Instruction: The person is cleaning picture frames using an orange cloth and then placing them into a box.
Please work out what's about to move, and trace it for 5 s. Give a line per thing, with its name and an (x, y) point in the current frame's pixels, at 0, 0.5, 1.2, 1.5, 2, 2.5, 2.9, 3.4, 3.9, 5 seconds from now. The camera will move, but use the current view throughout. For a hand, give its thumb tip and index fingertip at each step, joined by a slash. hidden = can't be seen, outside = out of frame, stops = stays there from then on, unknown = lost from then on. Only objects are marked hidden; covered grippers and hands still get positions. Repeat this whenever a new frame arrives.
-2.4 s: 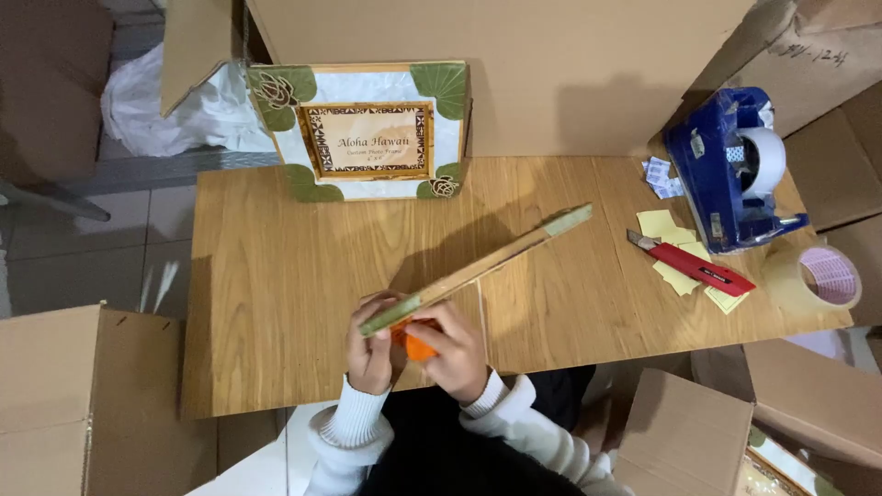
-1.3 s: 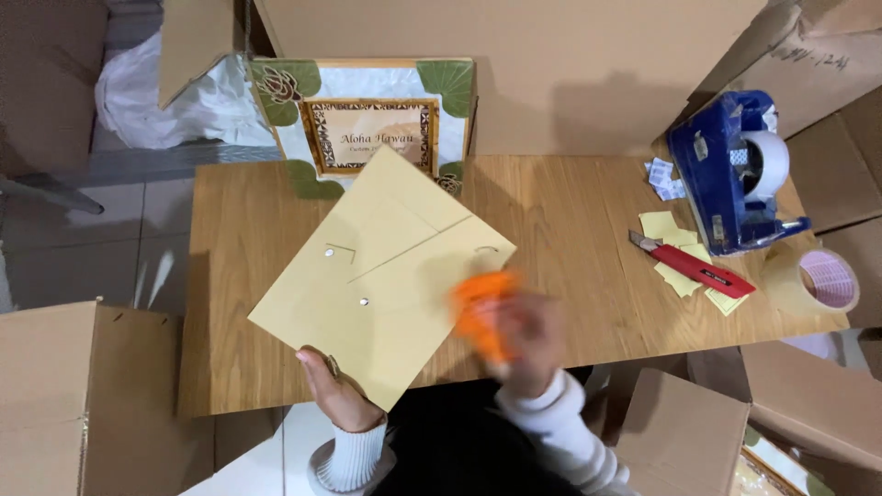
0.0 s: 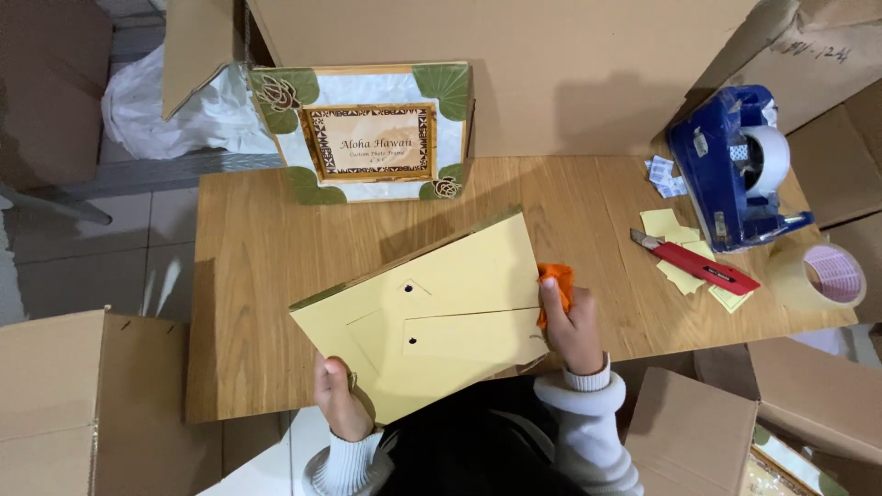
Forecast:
green and white picture frame: (427, 317) (420, 310) (466, 314) (480, 322) (489, 317) (490, 319) (491, 316) (487, 318) (491, 318) (483, 340)
orange cloth: (555, 287) (551, 287) (608, 288) (613, 288) (596, 281) (487, 247) (433, 295) (549, 350) (563, 432) (606, 323)
left hand: (327, 362)/(335, 333) (323, 365)/(345, 371) (448, 382)/(453, 383) (481, 397)/(487, 387) (509, 429)/(498, 379) (454, 355)/(433, 306) (458, 362)/(406, 302) (435, 362)/(424, 309) (468, 315)/(461, 273) (393, 342)/(383, 296)
right hand: (548, 283)/(556, 317) (531, 288)/(560, 316) (623, 275)/(616, 294) (625, 278)/(620, 293) (593, 279)/(602, 280) (505, 274)/(487, 239) (445, 330)/(420, 304) (552, 348)/(542, 351) (550, 442)/(547, 436) (595, 301)/(600, 303)

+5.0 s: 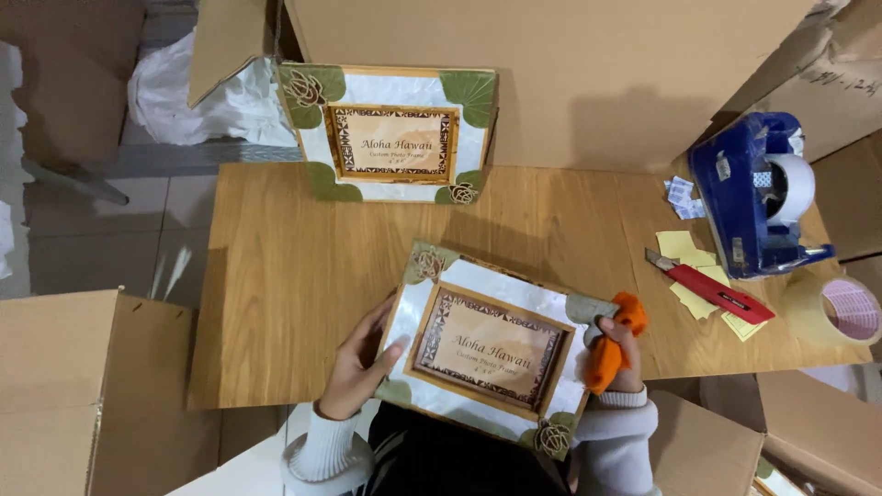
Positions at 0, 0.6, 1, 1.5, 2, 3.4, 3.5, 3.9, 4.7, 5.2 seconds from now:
green and white picture frame: (489, 350) (520, 366) (528, 367) (539, 371) (479, 305) (476, 298) stops
orange cloth: (615, 342) (690, 356) (668, 366) (681, 389) (600, 309) (397, 288) (394, 316) (444, 372) (531, 273) (533, 249)
left hand: (400, 345)/(393, 298) (388, 415)/(369, 353) (394, 425)/(386, 368) (395, 411)/(389, 371) (405, 304)/(388, 286) (354, 296)/(396, 277) (349, 305)/(404, 288) (399, 310)/(398, 284) (423, 318)/(394, 278) (424, 318)/(396, 276)
right hand: (605, 319)/(609, 321) (695, 344)/(698, 292) (659, 351)/(676, 309) (668, 372)/(660, 323) (588, 273)/(611, 268) (413, 315)/(391, 301) (422, 339)/(395, 332) (462, 387)/(448, 377) (542, 302)/(526, 272) (541, 278)/(528, 250)

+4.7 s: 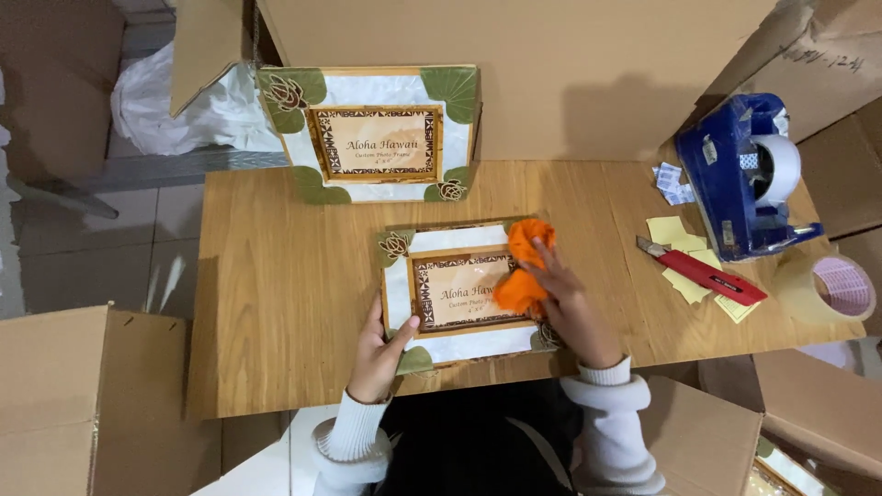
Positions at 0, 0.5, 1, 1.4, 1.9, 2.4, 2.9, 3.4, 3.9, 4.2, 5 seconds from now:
orange cloth: (525, 266) (526, 242) (494, 271) (453, 246) (539, 259) (551, 332) (533, 285) (486, 340) (440, 323) (400, 260) (430, 365)
left hand: (419, 316)/(388, 278) (419, 316)/(390, 276) (417, 316)/(389, 277) (418, 319)/(384, 281) (416, 322)/(400, 282) (414, 319)/(399, 282) (414, 310)/(384, 280) (407, 311)/(397, 281) (352, 311)/(379, 282) (360, 301)/(383, 282) (356, 308)/(387, 281)
right hand: (537, 295)/(520, 265) (535, 271)/(520, 243) (514, 286)/(497, 275) (482, 277)/(443, 252) (574, 306)/(535, 258) (585, 336)/(568, 328) (554, 309)/(533, 291) (500, 369)/(474, 336) (479, 347)/(434, 316) (442, 279)/(392, 246) (463, 374)/(436, 381)

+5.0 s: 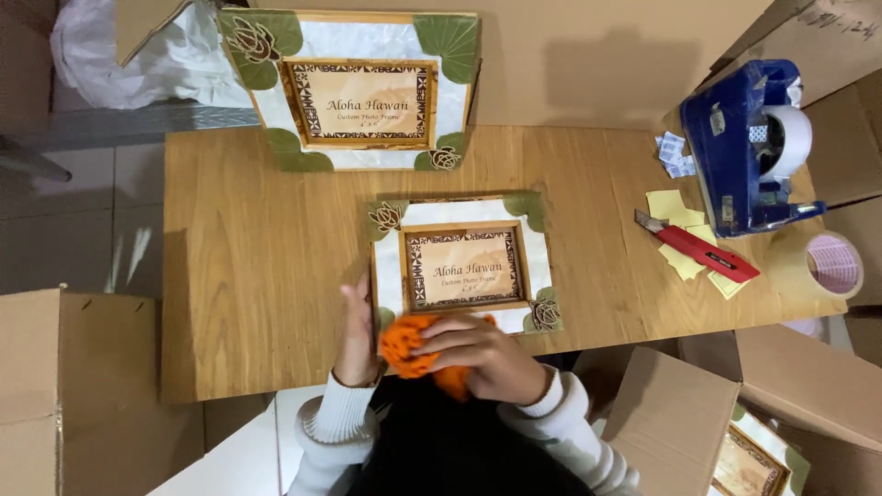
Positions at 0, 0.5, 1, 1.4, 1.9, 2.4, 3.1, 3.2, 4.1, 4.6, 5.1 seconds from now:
orange cloth: (420, 350) (606, 256) (535, 260) (538, 234) (446, 215) (399, 224) (500, 222) (518, 215) (444, 338) (376, 275) (484, 335)
left hand: (339, 290)/(372, 258) (400, 292)/(367, 255) (398, 293)/(367, 256) (400, 294)/(367, 257) (398, 297)/(368, 260) (400, 297)/(368, 259) (399, 297)/(369, 259) (399, 297)/(368, 259) (382, 294)/(371, 263) (329, 284)/(370, 256) (392, 293)/(365, 262)
right hand: (455, 358)/(427, 368) (613, 290)/(597, 258) (568, 293)/(528, 266) (566, 267)/(530, 219) (449, 249)/(430, 224) (430, 254)/(389, 228) (527, 240)/(498, 220) (540, 237)/(511, 213) (460, 342)/(448, 331) (418, 306)/(372, 288) (523, 359)/(492, 354)

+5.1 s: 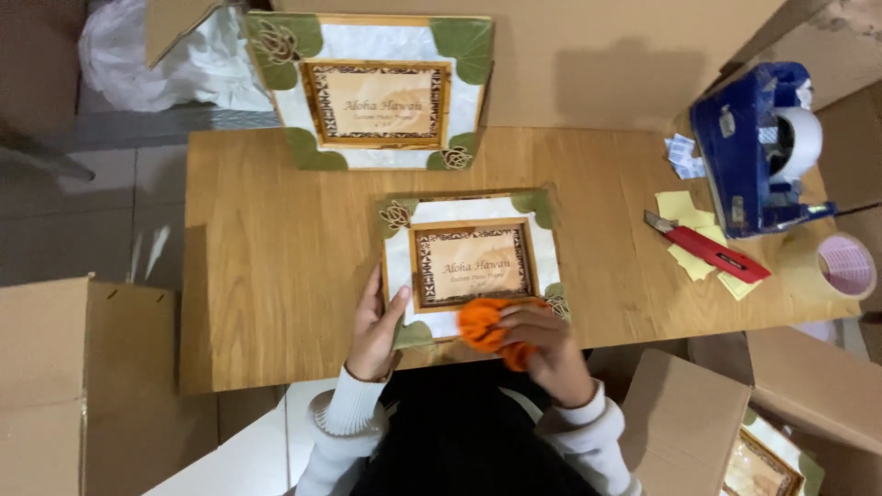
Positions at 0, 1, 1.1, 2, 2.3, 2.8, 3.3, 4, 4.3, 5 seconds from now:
orange cloth: (495, 329) (593, 284) (583, 251) (512, 207) (445, 224) (445, 270) (458, 297) (516, 239) (515, 261) (444, 237)
right hand: (533, 353)/(502, 347) (619, 321)/(598, 285) (595, 293)/(584, 248) (520, 241)/(512, 201) (460, 258)/(428, 229) (468, 293)/(434, 286) (488, 315)/(459, 314) (549, 270)/(531, 244) (541, 292)/(515, 268) (456, 280)/(433, 247)

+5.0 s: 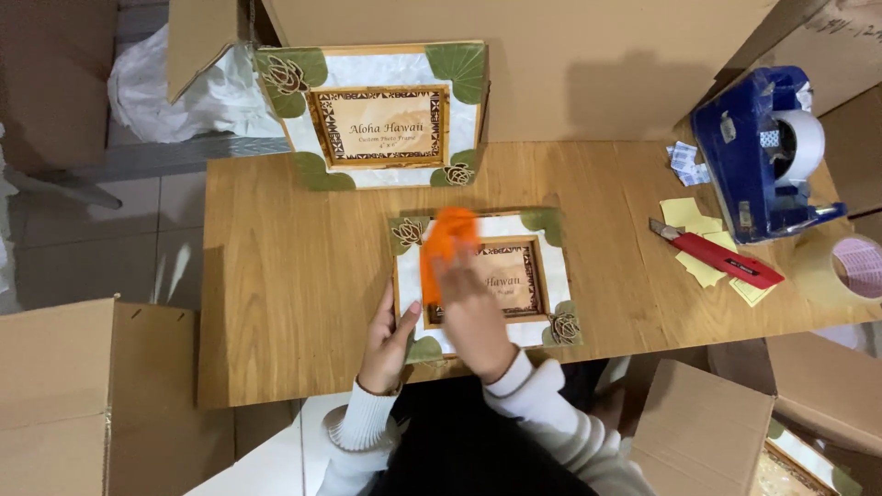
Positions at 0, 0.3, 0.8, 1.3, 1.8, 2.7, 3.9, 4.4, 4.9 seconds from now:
orange cloth: (448, 251) (438, 282) (450, 262) (513, 264) (438, 302) (579, 240) (581, 252) (581, 252) (583, 264)
left hand: (411, 304)/(387, 277) (418, 303)/(392, 269) (420, 302)/(397, 269) (418, 300)/(395, 268) (411, 302)/(396, 270) (425, 306)/(400, 269) (464, 332)/(467, 310) (421, 357)/(403, 312) (443, 371)/(416, 318)
right hand: (461, 293)/(438, 261) (466, 316)/(430, 300) (438, 317)/(435, 265) (502, 290)/(518, 289) (432, 319)/(449, 317) (570, 248)/(584, 243) (568, 254)/(583, 255) (571, 258)/(584, 258) (573, 270)/(586, 261)

